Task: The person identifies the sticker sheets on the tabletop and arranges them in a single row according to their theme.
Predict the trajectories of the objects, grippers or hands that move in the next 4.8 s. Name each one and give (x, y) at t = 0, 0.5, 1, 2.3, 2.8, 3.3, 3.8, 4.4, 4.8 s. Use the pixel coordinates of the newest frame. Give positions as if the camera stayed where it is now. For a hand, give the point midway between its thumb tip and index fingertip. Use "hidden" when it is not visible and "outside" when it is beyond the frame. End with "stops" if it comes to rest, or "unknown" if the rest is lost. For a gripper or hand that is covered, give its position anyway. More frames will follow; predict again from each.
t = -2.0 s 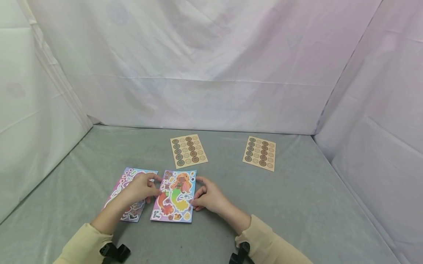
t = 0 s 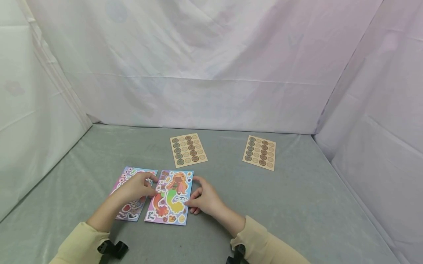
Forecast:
left hand: (158, 190) (157, 190) (157, 190) (158, 188) (159, 187) (160, 186) (162, 176) (164, 161) (165, 155)
right hand: (189, 192) (189, 192) (188, 192) (186, 196) (186, 196) (186, 197) (192, 190) (201, 173) (205, 166)

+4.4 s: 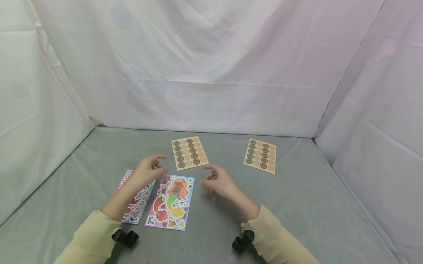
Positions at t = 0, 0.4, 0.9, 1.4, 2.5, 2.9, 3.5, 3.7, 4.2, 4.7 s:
left hand: (165, 164) (166, 157) (168, 152) (172, 148) (175, 148) (176, 150) (176, 151) (177, 151) (176, 151) (173, 150)
right hand: (202, 176) (206, 168) (206, 163) (207, 157) (206, 154) (205, 156) (204, 155) (203, 156) (206, 154) (208, 154)

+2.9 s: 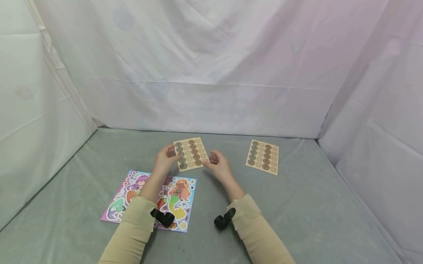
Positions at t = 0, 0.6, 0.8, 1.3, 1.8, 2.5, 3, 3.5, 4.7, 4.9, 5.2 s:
brown sheet of round stickers: (192, 154) (191, 154) (191, 154) (192, 155) (192, 155) (192, 157) (192, 155) (193, 154) (199, 149) (200, 151) (202, 153)
left hand: (177, 151) (178, 152) (178, 152) (178, 152) (175, 151) (175, 151) (175, 150) (175, 148) (180, 142) (182, 143) (185, 146)
right hand: (207, 157) (205, 156) (205, 157) (208, 155) (209, 155) (210, 155) (211, 155) (211, 155) (216, 149) (216, 150) (218, 152)

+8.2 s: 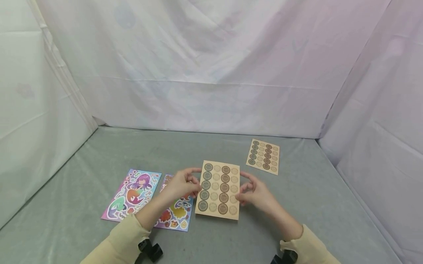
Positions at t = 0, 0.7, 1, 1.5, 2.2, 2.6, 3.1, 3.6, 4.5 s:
brown sheet of round stickers: (219, 189) (218, 201) (218, 204) stops
left hand: (202, 180) (202, 187) (202, 188) (203, 194) (203, 194) (203, 194) (204, 193) (204, 192) (213, 179)
right hand: (238, 185) (238, 192) (237, 195) (235, 198) (234, 198) (233, 198) (233, 198) (233, 197) (243, 184)

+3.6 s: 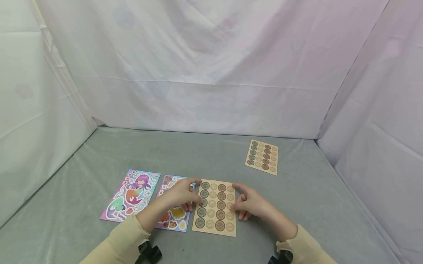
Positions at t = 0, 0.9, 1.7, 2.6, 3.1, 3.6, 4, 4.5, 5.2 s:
left hand: (203, 192) (211, 179) (225, 169) (240, 164) (245, 159) (250, 157) stops
right hand: (231, 197) (242, 185) (260, 173) (277, 165) (281, 164) (286, 163) stops

